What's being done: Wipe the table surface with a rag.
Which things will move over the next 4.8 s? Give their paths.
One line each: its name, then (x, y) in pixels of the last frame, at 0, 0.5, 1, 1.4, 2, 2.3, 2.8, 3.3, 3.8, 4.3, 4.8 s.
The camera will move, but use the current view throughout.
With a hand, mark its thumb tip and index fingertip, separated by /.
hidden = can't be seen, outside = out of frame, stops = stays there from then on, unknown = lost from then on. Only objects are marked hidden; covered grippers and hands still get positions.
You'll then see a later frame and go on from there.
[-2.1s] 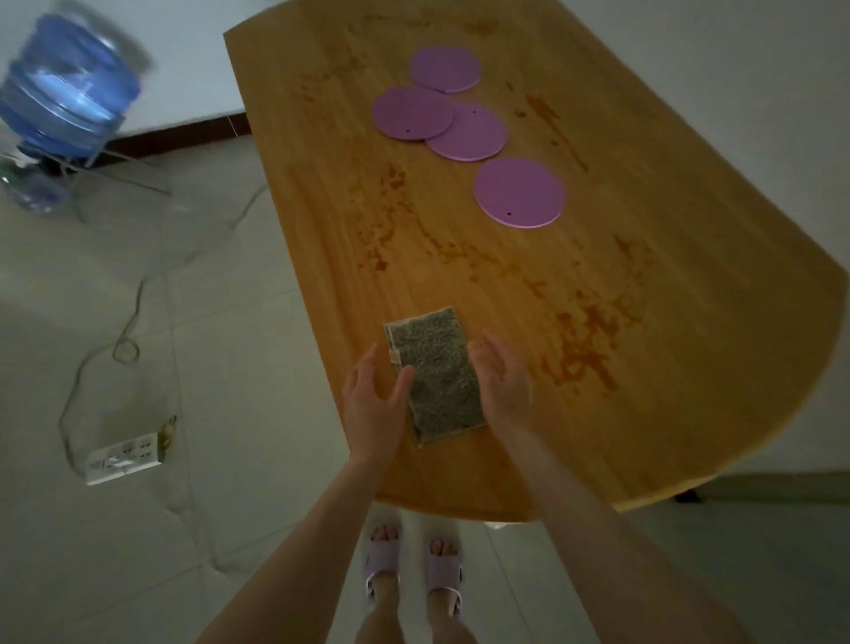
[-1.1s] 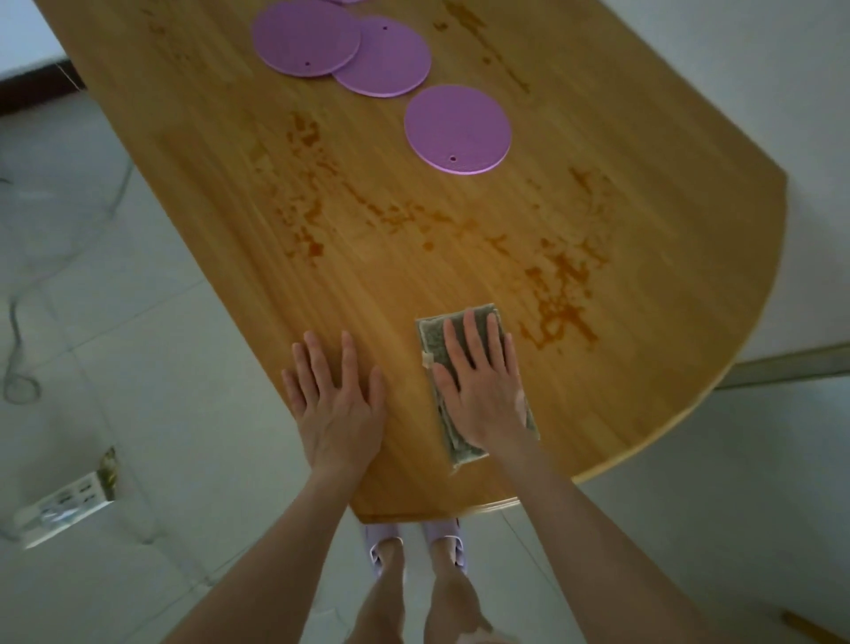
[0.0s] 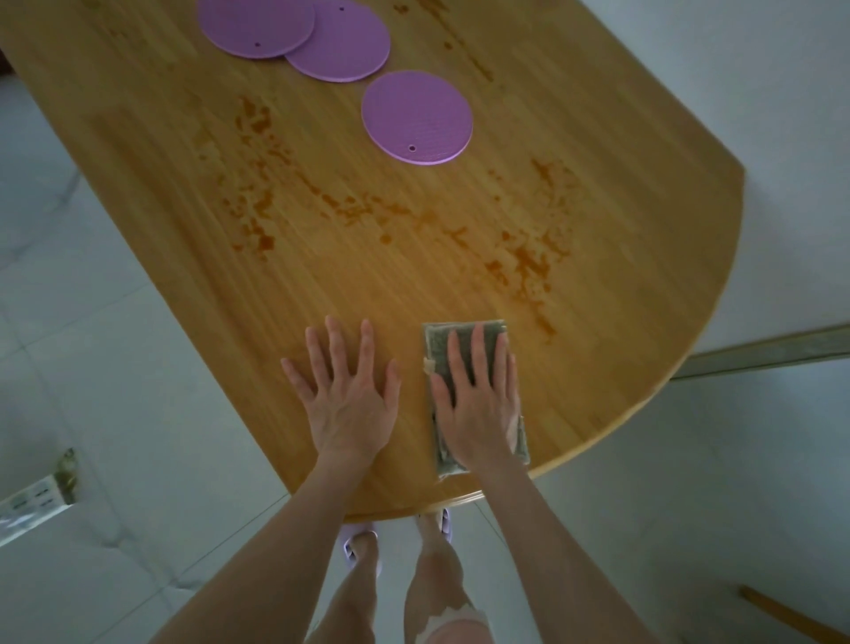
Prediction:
grey-green folded rag: (474, 396) (490, 341) (512, 281) (499, 263) (524, 265) (545, 232) (552, 214) (545, 208) (540, 188) (545, 191) (532, 223)
left hand: (394, 359)/(361, 319) (440, 323)/(406, 294) (450, 310)/(412, 280) (451, 310)/(413, 281) (453, 308)/(413, 280) (497, 280)/(470, 253) (505, 279)/(473, 251) (504, 280)/(472, 252) (504, 280)/(472, 252) (504, 280)/(472, 253) (488, 282)/(458, 254)
right hand: (439, 367)/(461, 332) (453, 320)/(464, 283) (480, 262)/(485, 229) (468, 245)/(469, 213) (492, 247)/(497, 212) (512, 214)/(519, 181) (522, 195)/(530, 164) (509, 187)/(515, 157) (510, 169)/(514, 139) (517, 172)/(523, 143) (496, 203)/(506, 172)

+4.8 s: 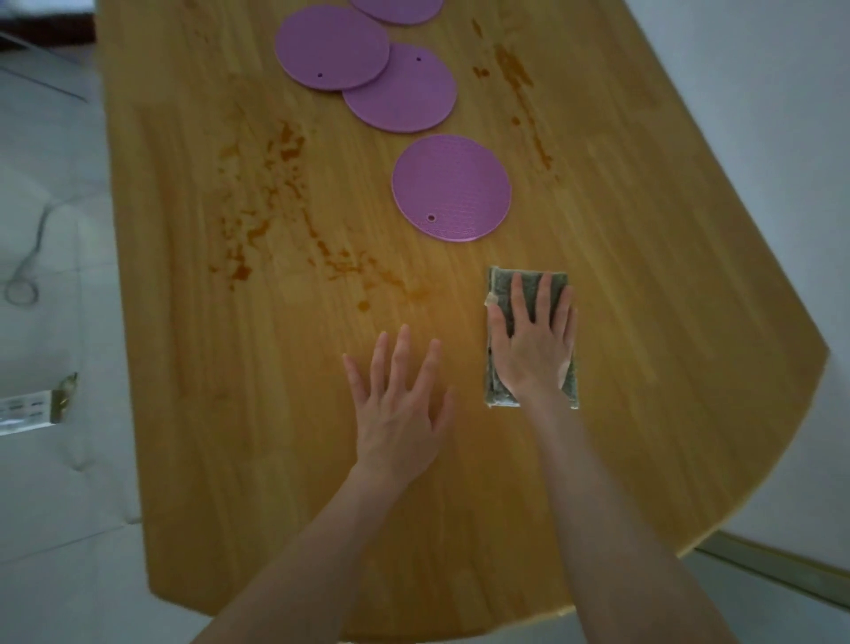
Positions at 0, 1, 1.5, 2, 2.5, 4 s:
grey-green folded rag: (531, 336) (359, 298) (345, 327) (342, 345) (234, 258) (291, 184)
left hand: (449, 391)/(431, 346) (251, 369)/(250, 323) (248, 370)/(250, 323) (237, 369)/(247, 328) (162, 177)/(184, 154) (165, 117)/(184, 97)
right hand: (494, 305)/(521, 272) (326, 256)/(367, 235) (315, 290)/(358, 263) (314, 302)/(364, 280) (224, 209)/(276, 203) (290, 141)/(333, 137)

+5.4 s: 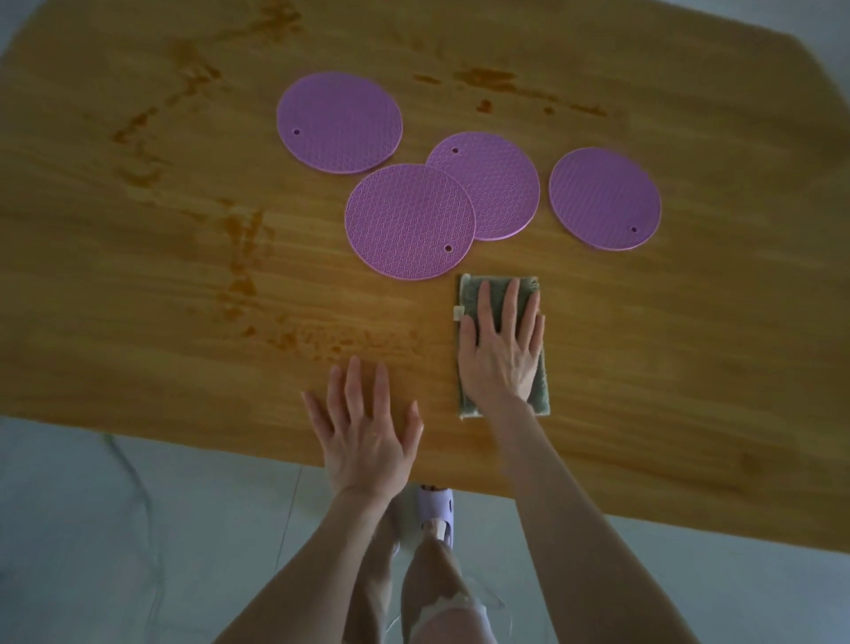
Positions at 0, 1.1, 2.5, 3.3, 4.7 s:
grey-green folded rag: (502, 345) (560, 313) (373, 356) (314, 327) (188, 276)
left hand: (409, 403)/(374, 368) (466, 403)/(428, 380) (215, 368)/(173, 338) (216, 369)/(185, 347) (71, 282)/(63, 247)
right hand: (466, 315)/(488, 281) (527, 286)/(539, 251) (335, 323)/(364, 288) (277, 295)/(306, 261) (153, 245)/(194, 216)

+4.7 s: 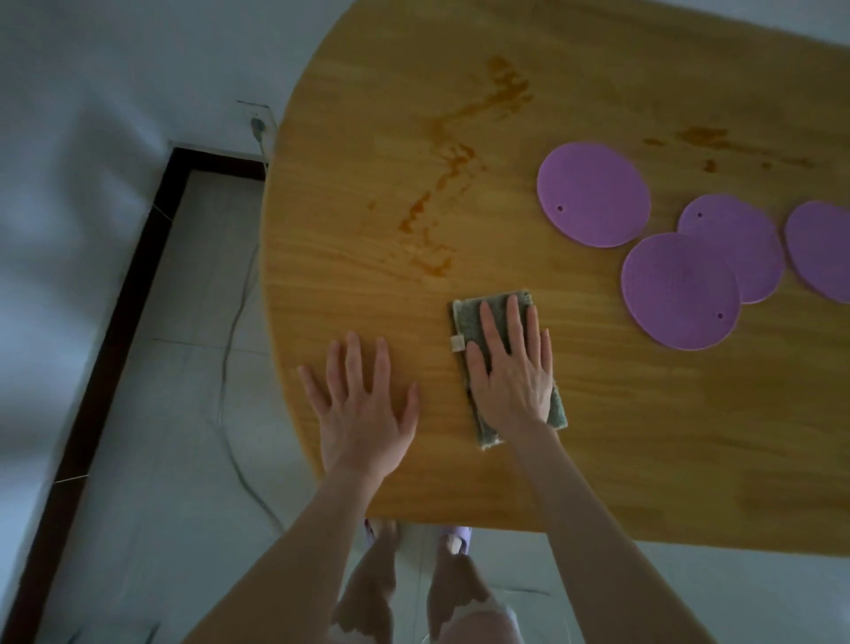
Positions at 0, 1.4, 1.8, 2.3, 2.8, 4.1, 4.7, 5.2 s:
grey-green folded rag: (507, 367) (416, 254) (429, 267) (442, 234) (469, 185) (473, 151) (489, 115) (519, 91)
left hand: (415, 384)/(374, 343) (370, 305)/(327, 278) (370, 316)/(328, 291) (375, 315)/(327, 292) (407, 221)/(363, 198) (406, 208)/(368, 191) (456, 161)/(428, 130) (456, 163)/(429, 140)
right hand: (475, 340)/(490, 303) (377, 239)/(379, 201) (390, 258)/(387, 223) (404, 220)/(404, 182) (432, 166)/(437, 134) (439, 132)/(449, 102) (456, 92)/(463, 63) (491, 66)/(504, 43)

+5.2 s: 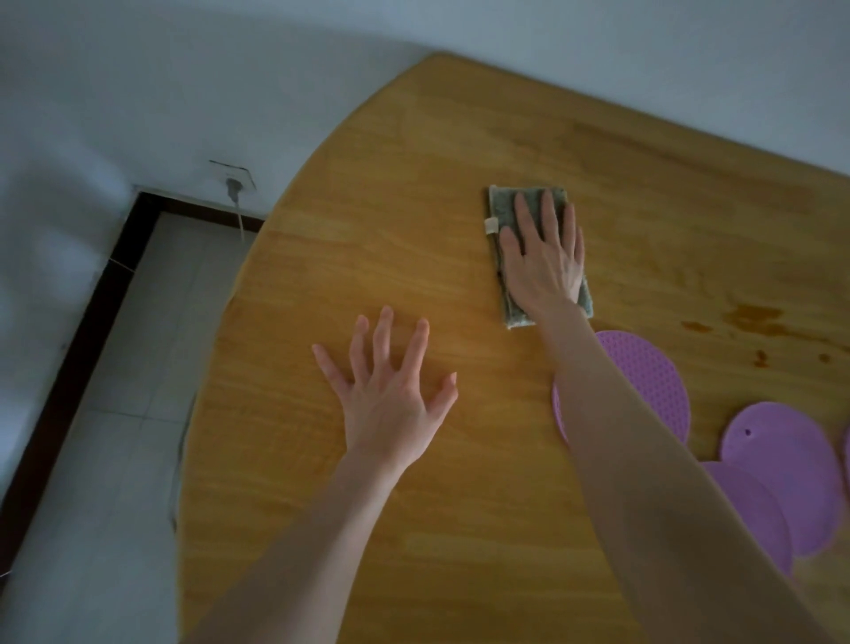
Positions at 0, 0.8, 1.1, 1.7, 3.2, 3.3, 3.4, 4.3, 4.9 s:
grey-green folded rag: (538, 255) (500, 253) (462, 285) (359, 407) (437, 590) (397, 577) (353, 591) outside outside
left hand: (453, 370)/(421, 322) (454, 368)/(421, 317) (451, 383)/(417, 321) (350, 555)/(295, 496) outside outside outside outside outside
right hand: (506, 225)/(524, 192) (461, 226)/(480, 189) (419, 267)/(428, 224) (304, 410)/(303, 354) (376, 582)/(380, 509) (336, 572)/(337, 503) (286, 598)/(285, 524) outside/(422, 611) outside

